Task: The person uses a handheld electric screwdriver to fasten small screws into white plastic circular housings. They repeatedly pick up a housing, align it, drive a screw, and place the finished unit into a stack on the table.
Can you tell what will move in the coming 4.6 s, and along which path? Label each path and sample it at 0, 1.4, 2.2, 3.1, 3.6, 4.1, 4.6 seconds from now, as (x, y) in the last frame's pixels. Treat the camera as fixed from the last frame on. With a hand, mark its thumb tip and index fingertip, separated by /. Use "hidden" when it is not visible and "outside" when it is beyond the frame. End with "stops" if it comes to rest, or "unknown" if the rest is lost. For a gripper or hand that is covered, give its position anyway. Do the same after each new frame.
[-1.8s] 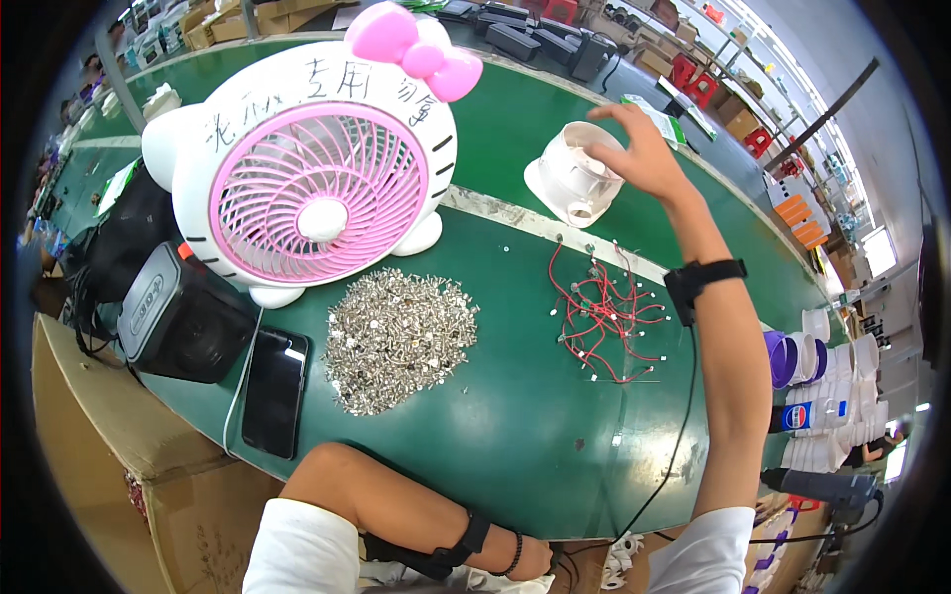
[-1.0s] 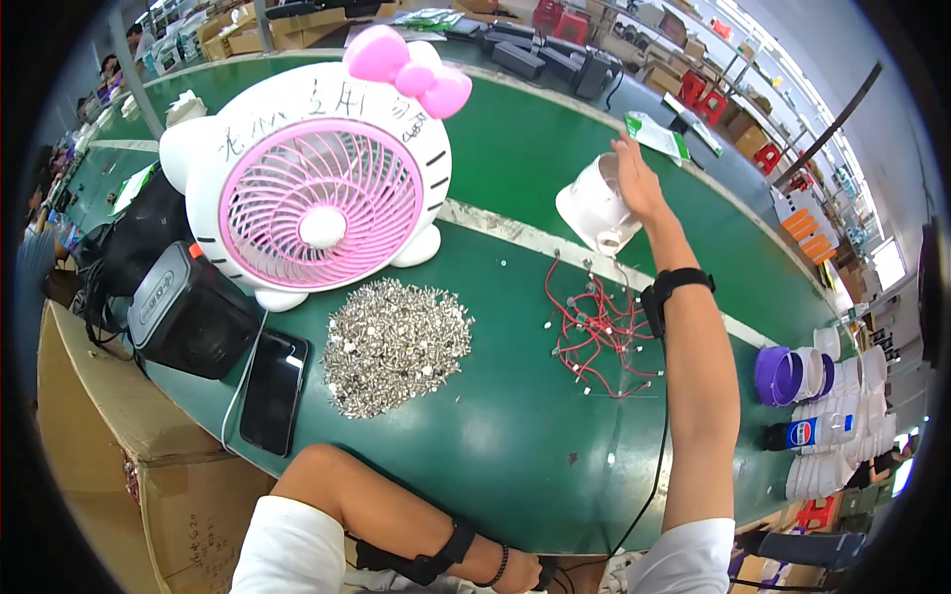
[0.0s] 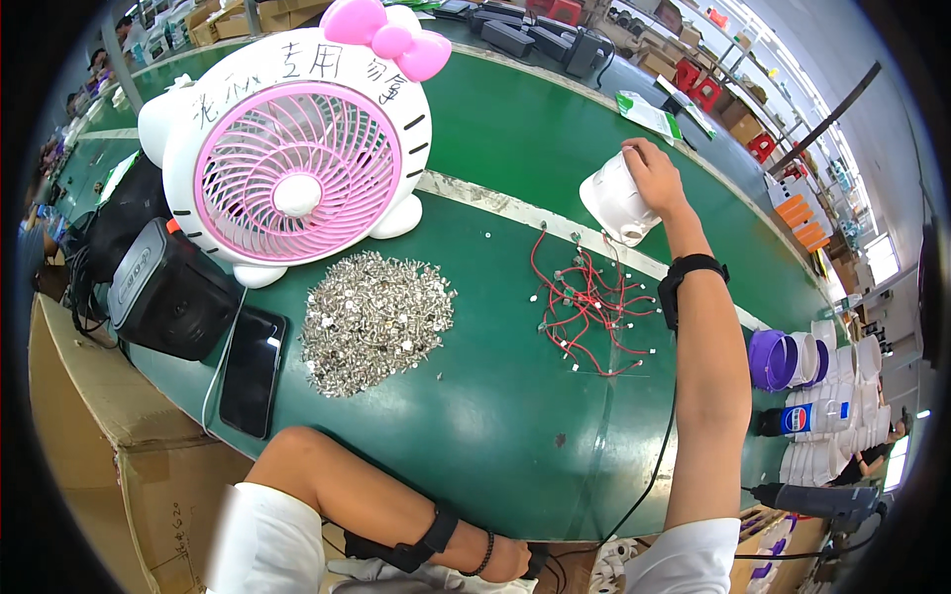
white plastic housing with flared base: (620, 199) (661, 221) (682, 234) (704, 245) (715, 253) (725, 260) (734, 265)
left hand: (500, 568)/(501, 562) (492, 570)/(500, 563) (496, 568)/(500, 559) (494, 563)/(494, 553) (494, 563)/(494, 552) (488, 565)/(486, 554) (485, 566)/(482, 554)
right hand: (628, 150)/(626, 147) (671, 177)/(672, 161) (694, 191)/(698, 177) (710, 214)/(718, 197) (727, 217)/(735, 207) (739, 225)/(747, 217) (749, 235)/(759, 227)

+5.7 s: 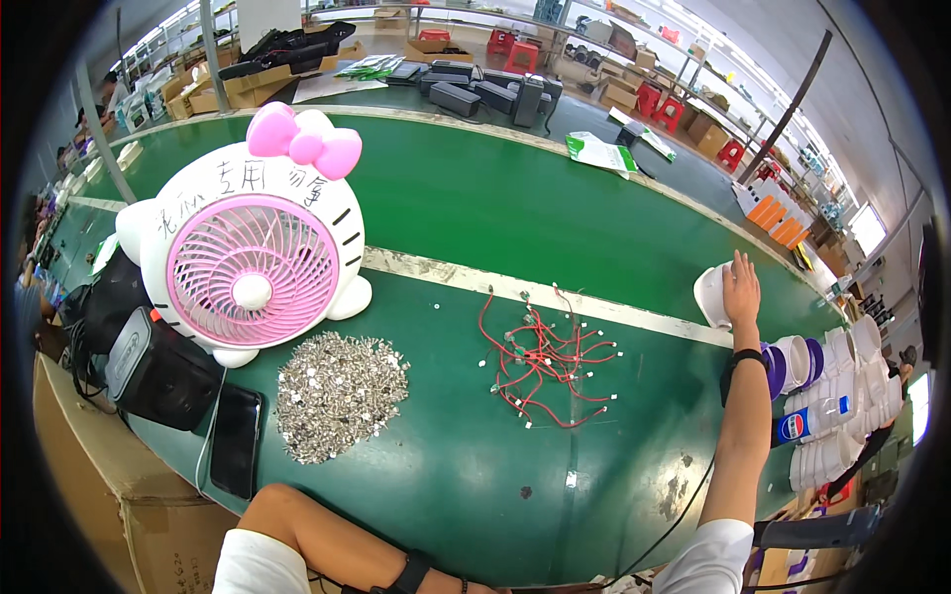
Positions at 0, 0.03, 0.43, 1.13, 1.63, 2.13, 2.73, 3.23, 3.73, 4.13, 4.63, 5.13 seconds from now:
white plastic housing with flared base: (718, 296) (718, 295) (727, 294) (743, 284) (793, 312) stops
white plastic ring housing: hidden hidden hidden hidden hidden hidden hidden hidden hidden hidden (574, 449) (586, 525)
left hand: outside outside outside outside outside outside/(502, 588) outside outside/(506, 592) outside/(503, 592) outside outside (537, 538)/(553, 523)
right hand: (726, 268)/(737, 249) (727, 269)/(737, 250) (729, 279)/(737, 258) (722, 309)/(747, 300) (656, 301)/(685, 288) (657, 286)/(680, 273) (624, 316)/(631, 290) (566, 332)/(568, 323) (528, 289)/(532, 258) (389, 226)/(383, 213) (579, 509)/(625, 492) (692, 568)/(752, 554)

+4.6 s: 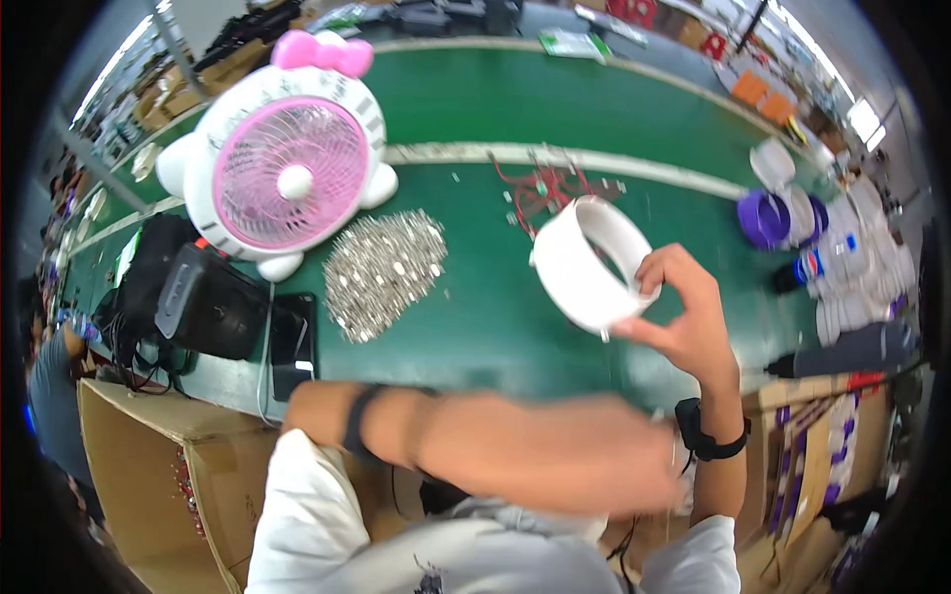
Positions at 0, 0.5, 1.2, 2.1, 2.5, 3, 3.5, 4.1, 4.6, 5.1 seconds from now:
white plastic ring housing: (594, 266) (628, 352) (606, 317) (598, 309) (616, 311) stops
dark gray electric screwdriver: (850, 353) (850, 353) (804, 317) (805, 324) (846, 315) stops
white plastic fan impeller: (405, 95) (405, 95) (405, 95) (405, 95) (405, 95) (387, 98) (465, 63) hidden hidden hidden
left hand: (620, 499)/(623, 487) (584, 369)/(596, 351) (594, 376)/(598, 360) (591, 367)/(605, 352) (618, 354)/(633, 318) (397, 110)/(392, 86) (457, 91)/(441, 62) (665, 488)/(682, 486) (592, 357)/(607, 339) (613, 369)/(615, 358)
right hand: (614, 320)/(652, 296) (742, 385)/(796, 364) (797, 290)/(807, 267) (746, 327)/(756, 315) (728, 331)/(736, 321) (700, 309)/(698, 318) (685, 297)/(681, 310) (677, 298)/(677, 304) (679, 312)/(680, 320) (682, 317)/(682, 322)

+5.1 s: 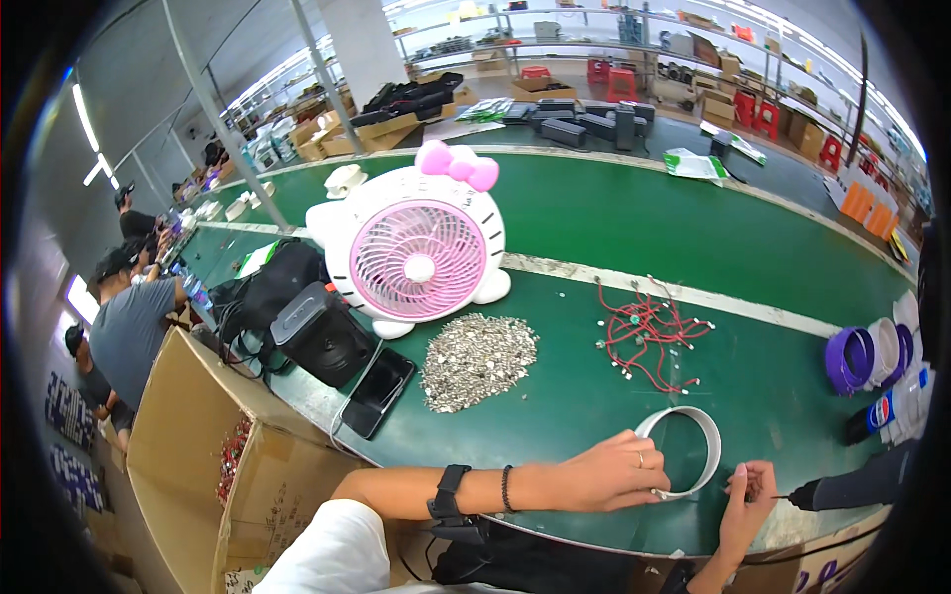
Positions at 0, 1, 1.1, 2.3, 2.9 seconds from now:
left hand: (655, 502)/(661, 492) (657, 511)/(656, 501) (658, 511)/(658, 500) (662, 500)/(662, 489) (669, 515)/(660, 503)

